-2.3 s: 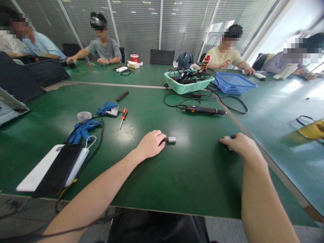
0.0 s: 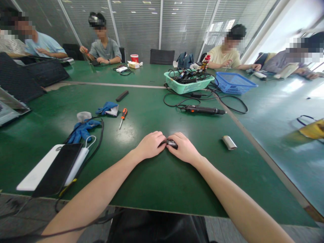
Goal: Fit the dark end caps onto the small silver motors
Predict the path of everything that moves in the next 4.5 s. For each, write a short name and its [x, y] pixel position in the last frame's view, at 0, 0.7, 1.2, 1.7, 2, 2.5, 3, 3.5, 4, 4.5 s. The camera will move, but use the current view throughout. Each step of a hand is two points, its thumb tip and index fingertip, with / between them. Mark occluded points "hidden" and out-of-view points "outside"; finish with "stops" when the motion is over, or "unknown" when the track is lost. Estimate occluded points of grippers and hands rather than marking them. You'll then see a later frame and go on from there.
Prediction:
small silver motor with dark end: [172, 143] [171, 143] [172, 143] [173, 143] [173, 143] [173, 143] [173, 143] [172, 144] [172, 144] [185, 139]

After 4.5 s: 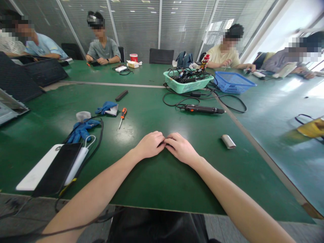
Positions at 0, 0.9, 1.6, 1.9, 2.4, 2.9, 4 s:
small silver motor with dark end: [184, 138] [204, 132] [213, 134] [207, 133] [199, 133] [177, 144] [171, 142]
larger silver motor: [228, 142] [228, 142] hidden hidden hidden [174, 138] [170, 135]
left hand: [165, 144]/[163, 145] [165, 144]/[165, 144] [165, 143]/[165, 145] [165, 143]/[165, 145] [165, 143]/[165, 145] [165, 143]/[165, 144] [163, 142]/[166, 138]
right hand: [167, 145]/[163, 144] [201, 131]/[202, 133] [207, 135]/[211, 135] [213, 127]/[224, 128] [194, 133]/[199, 131] [174, 148]/[171, 133] [175, 143]/[172, 139]

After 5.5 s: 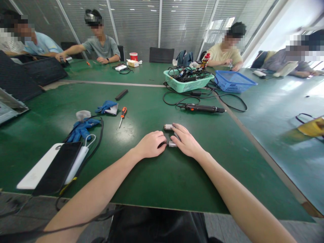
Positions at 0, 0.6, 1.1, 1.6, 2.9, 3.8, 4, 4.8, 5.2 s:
right hand: [172, 138]/[170, 128] [174, 140]/[170, 134] [175, 140]/[170, 137] [175, 142]/[171, 141] [171, 148]/[168, 144] stops

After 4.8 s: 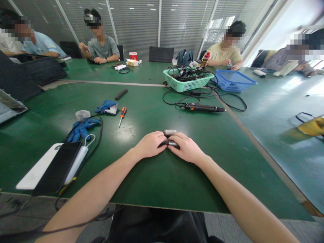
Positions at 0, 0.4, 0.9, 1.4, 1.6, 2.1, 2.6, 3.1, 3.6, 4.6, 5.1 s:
small silver motor with dark end: [172, 143] [172, 143] [173, 143] [173, 143] [173, 143] [174, 143] [174, 143] [174, 143] [173, 144] [185, 139] [213, 133]
right hand: [171, 146]/[168, 143] [171, 146]/[168, 143] [172, 147]/[169, 143] [172, 146]/[170, 143] [172, 146]/[170, 142] [173, 146]/[169, 142] [174, 146]/[170, 143] [173, 147]/[169, 141] [173, 147]/[169, 143] [186, 142]/[180, 139] [213, 137]/[210, 133]

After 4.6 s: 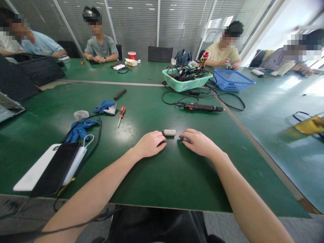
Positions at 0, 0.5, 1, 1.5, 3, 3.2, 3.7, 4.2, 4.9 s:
small silver motor with dark end: [184, 139] [212, 133] [216, 135] stops
larger silver motor: [170, 132] [170, 132] [166, 134] [170, 139] [171, 142] [171, 142] [172, 141] stops
right hand: [185, 141]/[179, 138] [212, 136]/[209, 133] [167, 139]/[163, 131] [170, 144]/[166, 136] [170, 145]/[165, 141] [170, 145]/[166, 141] [172, 144]/[167, 139] stops

